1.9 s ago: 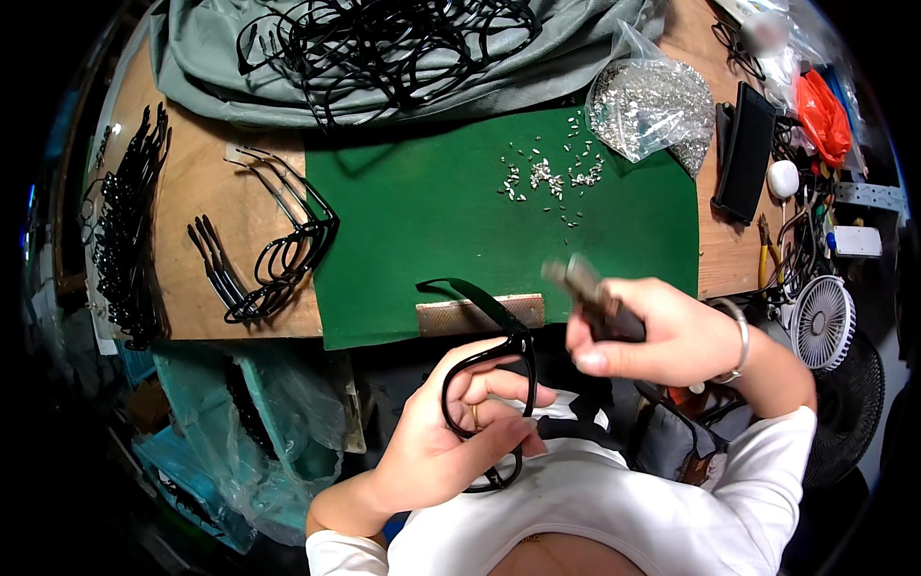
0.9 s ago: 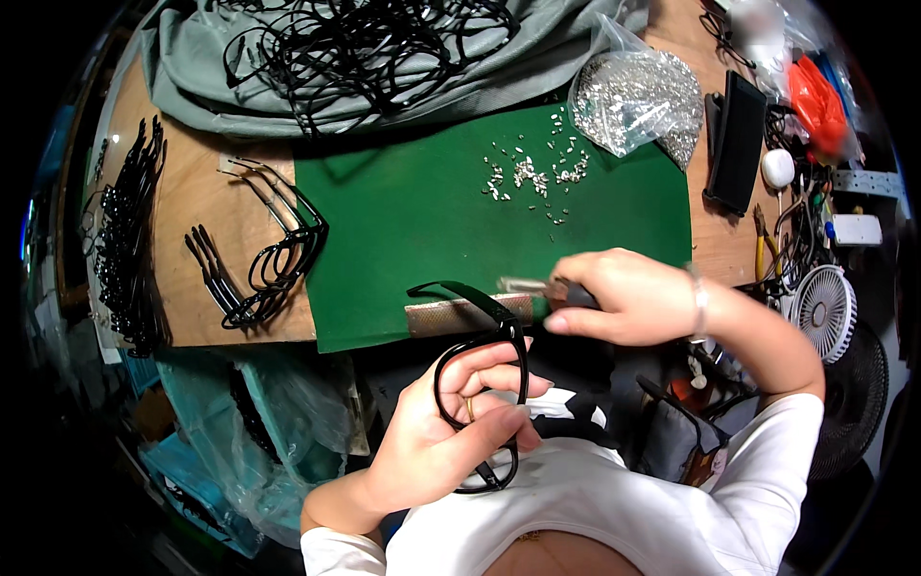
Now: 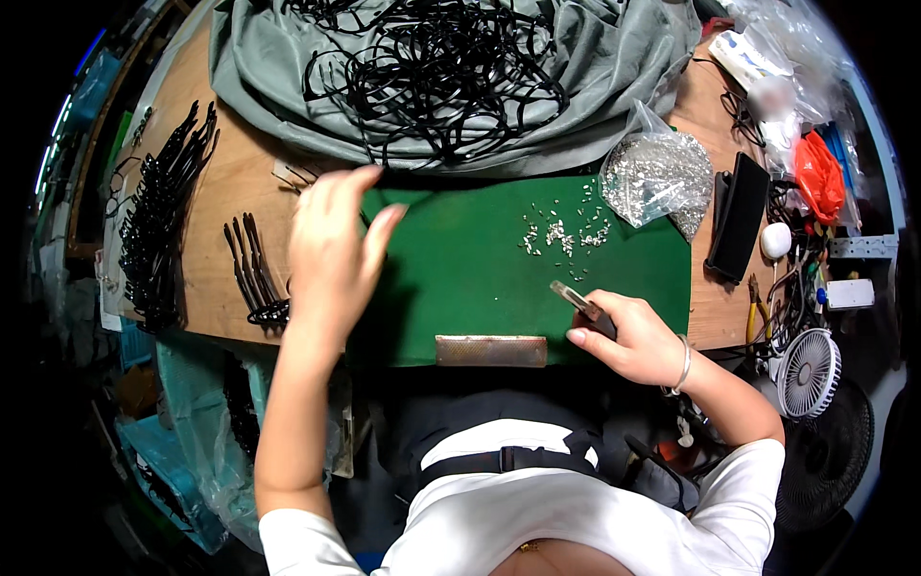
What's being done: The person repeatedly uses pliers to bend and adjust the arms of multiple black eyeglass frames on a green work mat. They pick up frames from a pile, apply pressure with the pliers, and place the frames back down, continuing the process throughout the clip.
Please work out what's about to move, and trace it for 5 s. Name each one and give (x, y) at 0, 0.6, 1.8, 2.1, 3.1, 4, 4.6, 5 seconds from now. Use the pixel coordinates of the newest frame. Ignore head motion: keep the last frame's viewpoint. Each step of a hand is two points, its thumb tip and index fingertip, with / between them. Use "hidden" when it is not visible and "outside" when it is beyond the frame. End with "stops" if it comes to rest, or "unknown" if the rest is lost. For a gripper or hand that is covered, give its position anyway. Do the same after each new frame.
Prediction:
dark-handled pliers: (590, 311) (575, 276) (607, 307) (586, 321) (585, 343) (584, 293) (586, 299) (597, 309)
black eyeglass frame: hidden (517, 232) (500, 270) (525, 272) (495, 277) (506, 373) (534, 373) (529, 400)
left hand: (386, 212)/(372, 177) (413, 190)/(455, 191) (558, 367)/(484, 287) (563, 390)/(485, 271) (528, 388)/(463, 277) (519, 400)/(519, 395) (548, 407)/(533, 343) (539, 441)/(536, 358)
right hand: (571, 340)/(579, 327) (583, 293)/(587, 279) (566, 347)/(565, 346) (563, 373)/(550, 368) (573, 374)/(571, 331) (587, 314)/(593, 294) (549, 333)/(554, 340) (573, 356)/(565, 355)

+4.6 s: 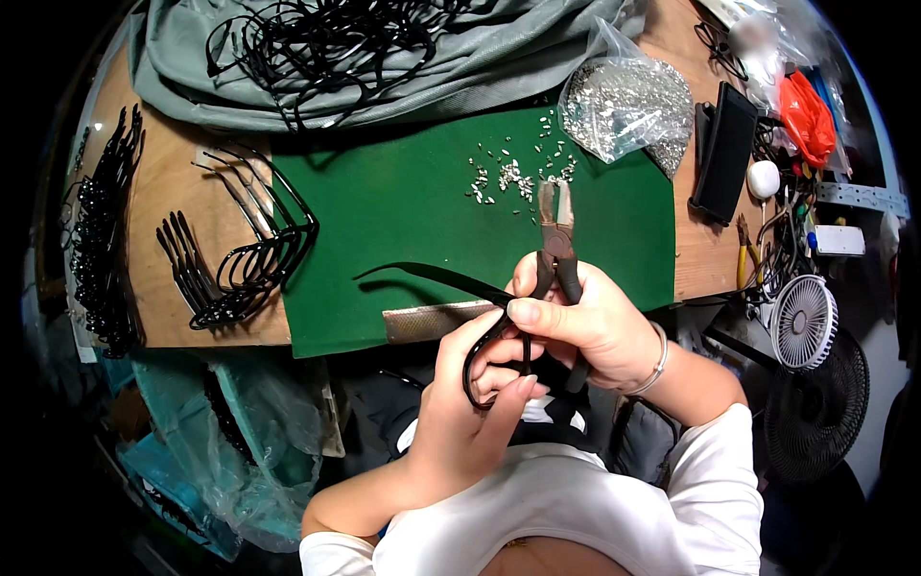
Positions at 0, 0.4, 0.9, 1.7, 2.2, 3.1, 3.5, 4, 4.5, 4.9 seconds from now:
dark-handled pliers: (558, 255) (573, 268) (558, 365) (549, 284) (551, 269) (543, 265) (542, 258) (526, 276) (566, 304) (580, 237)
black eyeglass frame: (501, 348) (497, 383) (476, 398) (479, 394) (270, 186) hidden hidden hidden hidden hidden
stack of black eyeglass frames: (249, 268) (249, 268) (249, 268) (249, 268) (249, 268) (144, 297) (120, 299) (94, 326) hidden hidden
black eyeglass frame: hidden hidden hidden hidden hidden hidden hidden hidden (385, 89) (386, 322)
left hand: (522, 384)/(497, 311) (513, 431)/(501, 332) (489, 437)/(495, 367) (495, 431)/(496, 348) (308, 205)/(286, 175) (157, 323)/(151, 316) (129, 320)/(123, 309) (332, 197)/(312, 151) (364, 101)/(350, 97) (299, 365)/(311, 344)
right hand: (514, 301)/(521, 308) (545, 332)/(536, 326) (552, 405)/(557, 382) (546, 332)/(553, 306) (536, 307)/(550, 288) (533, 297)/(547, 278) (530, 293)/(552, 272) (522, 309)/(533, 283) (555, 329)/(557, 304) (581, 262)/(587, 241)

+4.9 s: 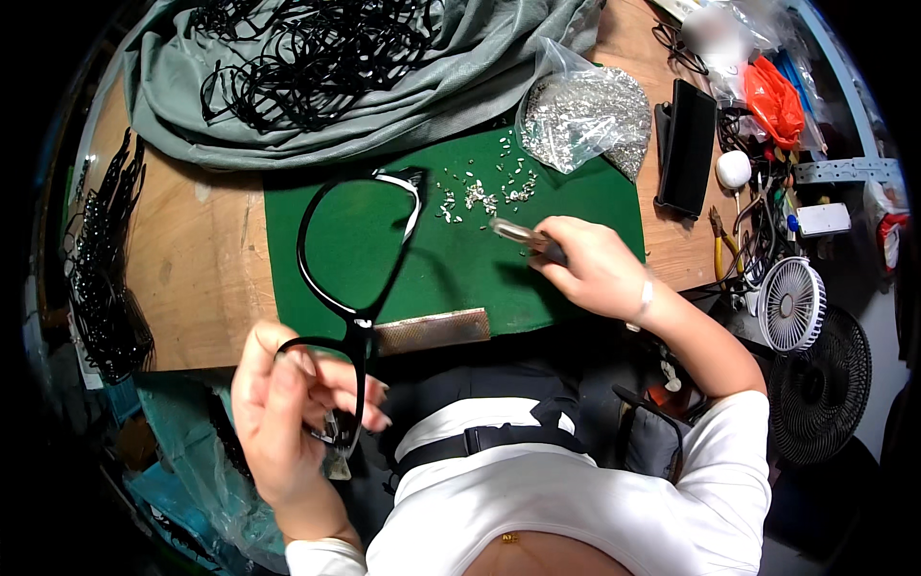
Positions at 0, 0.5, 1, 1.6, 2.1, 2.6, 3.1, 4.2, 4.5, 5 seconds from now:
dark-handled pliers: (543, 245) (543, 243) (533, 298) (497, 286) (493, 370) (511, 282) (510, 224) (515, 284) (497, 257) (487, 263)
black eyeglass frame: (358, 324) (357, 287) (388, 254) (407, 240) (388, 257) (388, 248) (412, 309) (451, 332) (451, 330) (437, 349)
left hand: (289, 359)/(300, 346) (436, 389)/(306, 297) (476, 352)/(369, 277) (482, 362)/(376, 253) (452, 387)/(346, 268) (447, 360)/(364, 257) (452, 395)/(385, 312) (481, 372)/(446, 306) (487, 373)/(457, 308) (480, 397)/(452, 318)
right hand: (546, 268)/(550, 248) (538, 269)/(542, 255) (494, 332)/(500, 313) (470, 342)/(468, 335) (486, 406)/(505, 385) (503, 316)/(508, 277) (523, 250)/(523, 228) (472, 301)/(480, 291) (464, 289)/(468, 298) (457, 307)/(465, 313)

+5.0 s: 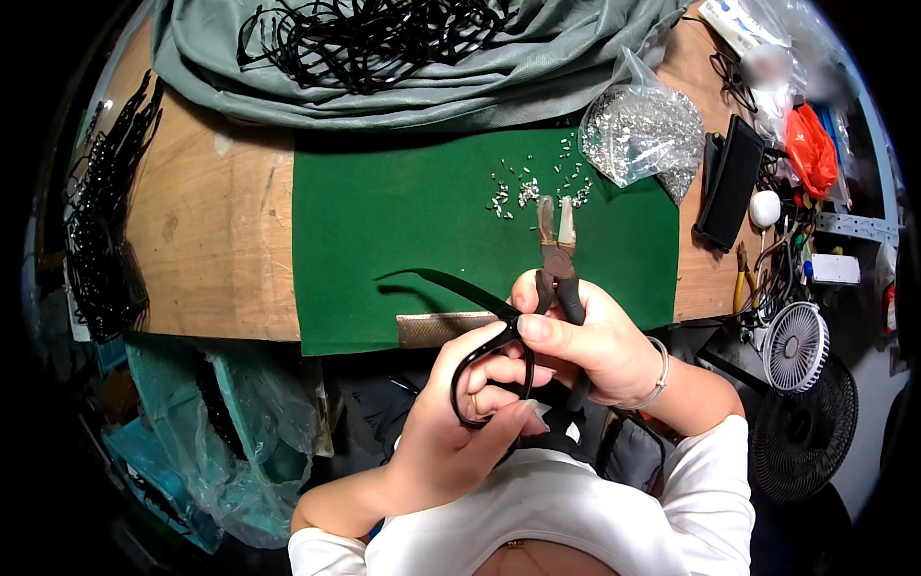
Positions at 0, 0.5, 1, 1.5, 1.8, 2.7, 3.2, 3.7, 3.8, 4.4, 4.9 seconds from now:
dark-handled pliers: (558, 272) (558, 274) (550, 366) (537, 362) (544, 302) (548, 292) (565, 300) (551, 253) (568, 261) (569, 280) (578, 355)
black eyeglass frame: (497, 360) (493, 367) (462, 396) (472, 396) (477, 391) (274, 271) stops
black eyeglass frame: hidden hidden hidden hidden hidden hidden (436, 180) (417, 266) (447, 260) (466, 233) (466, 247)
left hand: (522, 410)/(502, 323) (517, 414)/(497, 326) (475, 438)/(486, 370) (489, 433)/(496, 368) (491, 425)/(497, 352) (453, 29)/(442, 21) (297, 213)/(353, 180) (487, 402)/(350, 268) (502, 395)/(389, 259) (527, 351)/(430, 256) (516, 399)/(418, 255)
right hand: (525, 316)/(523, 321) (519, 318)/(513, 320) (538, 404)/(540, 386) (535, 388)/(553, 364) (540, 337)/(543, 322) (539, 317)/(546, 294) (577, 308)/(576, 262) (555, 270)/(563, 256) (559, 288)/(567, 272) (530, 337)/(528, 330) (564, 406)/(556, 382)

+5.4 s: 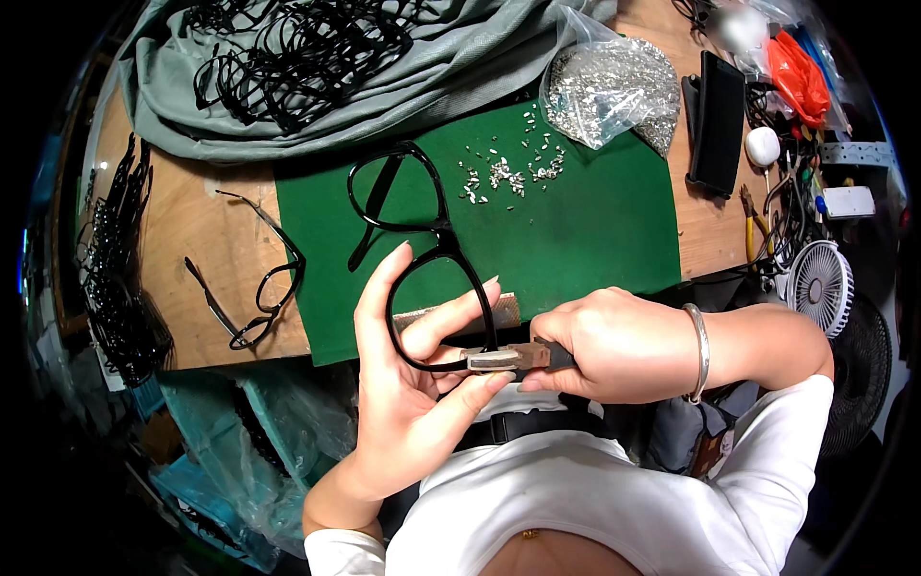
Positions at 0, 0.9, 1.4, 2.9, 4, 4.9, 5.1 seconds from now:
dark-handled pliers: (537, 356) (556, 250) (526, 216) (539, 255) (531, 280) (530, 248) (565, 263)
black eyeglass frame: (443, 242) (410, 301) (463, 326) (463, 369) (464, 379) (272, 280) (272, 280)
left hand: (496, 373)/(394, 250) (460, 385)/(383, 299) (489, 361)/(479, 329) (493, 411)/(476, 321) (486, 407)/(481, 336) (294, 125)/(277, 106) (293, 91)/(283, 88)
right hand: (530, 389)/(561, 356) (572, 262)/(559, 227) (546, 236)/(541, 214) (509, 315)/(510, 312) (528, 315)/(538, 290) (521, 282)/(529, 263) (555, 291)/(561, 273)

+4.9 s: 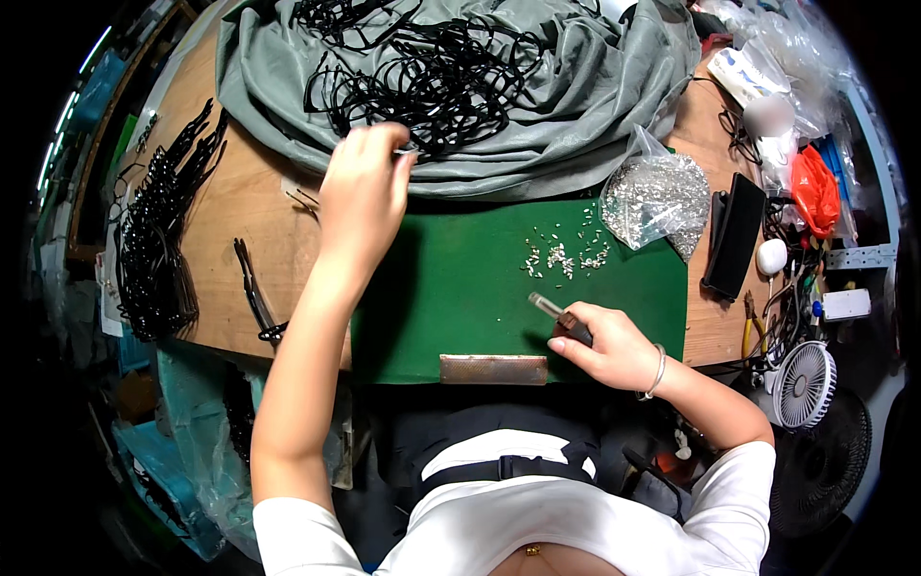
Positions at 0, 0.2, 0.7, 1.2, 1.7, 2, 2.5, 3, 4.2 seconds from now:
dark-handled pliers: (568, 321) (593, 338) (594, 258) (599, 329) (579, 314) (574, 330) (572, 329) (569, 336) (578, 297)
black eyeglass frame: hidden hidden (427, 306) (490, 282) (510, 277) (524, 282) (514, 282) (510, 289) (481, 307)
left hand: (400, 165)/(390, 142) (403, 132)/(395, 126) (400, 359)/(372, 324) (535, 383)/(464, 293) (546, 382)/(485, 292) (551, 393)/(491, 285) (550, 394)/(486, 286) (547, 406)/(479, 291) (525, 423)/(449, 315)
right hand: (556, 347)/(564, 333) (582, 359)/(588, 346) (594, 279)/(606, 270) (561, 348)/(569, 336) (547, 362)/(551, 361) (548, 370)/(554, 372) (547, 371)/(552, 378) (540, 380)/(548, 382) (585, 312)/(586, 296)

